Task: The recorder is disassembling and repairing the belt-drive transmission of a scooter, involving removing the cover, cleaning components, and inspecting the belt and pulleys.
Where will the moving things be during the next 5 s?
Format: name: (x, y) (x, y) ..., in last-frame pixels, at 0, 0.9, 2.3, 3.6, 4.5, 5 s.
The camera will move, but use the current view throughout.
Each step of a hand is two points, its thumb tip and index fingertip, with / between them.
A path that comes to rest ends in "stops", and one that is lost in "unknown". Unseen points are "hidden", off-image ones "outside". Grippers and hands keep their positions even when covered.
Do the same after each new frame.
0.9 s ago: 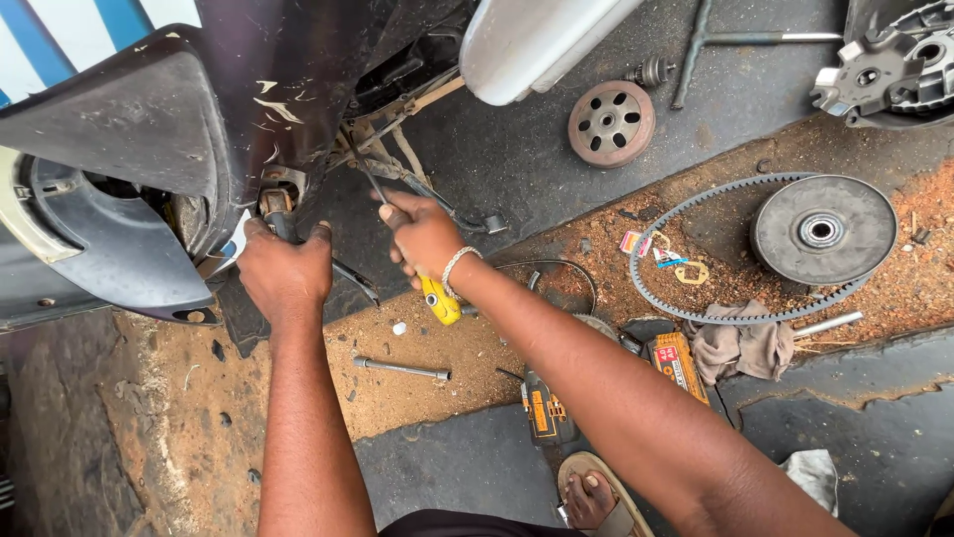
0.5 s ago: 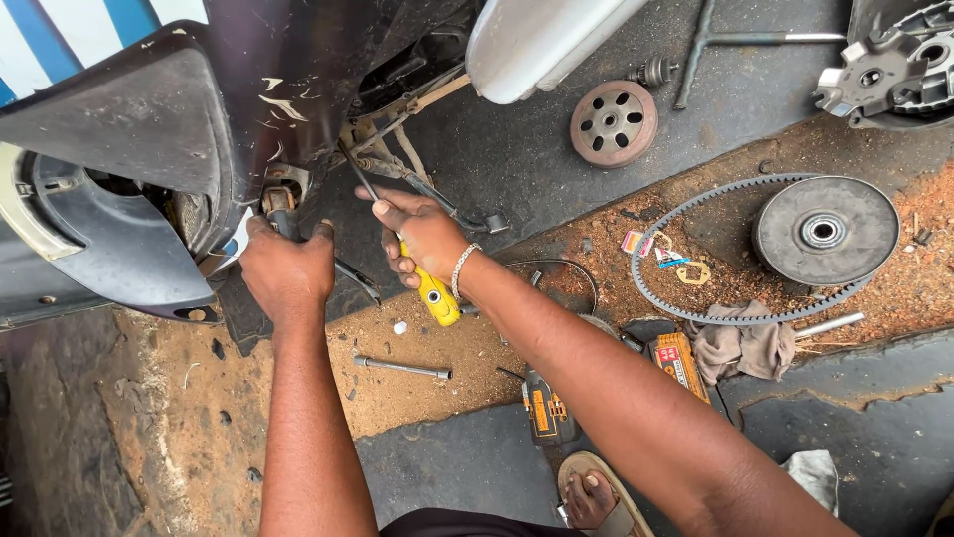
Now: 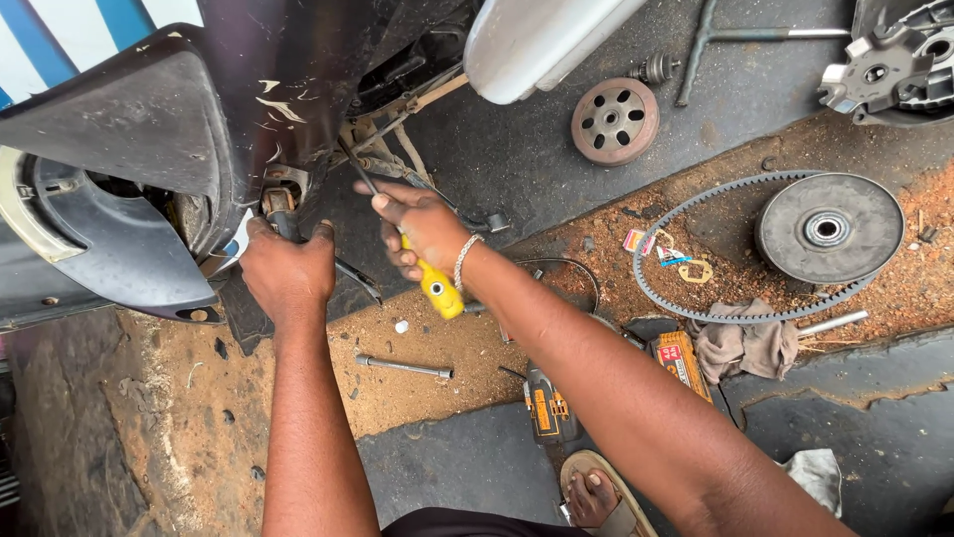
yellow-handled screwdriver: (407, 239) (423, 226) (408, 234) (413, 230) (417, 227) (437, 216)
right hand: (378, 200)/(363, 183) (387, 184)/(374, 181) (384, 201)/(371, 191) (383, 198)/(376, 187) (401, 200)/(395, 185) (413, 188)/(399, 183)

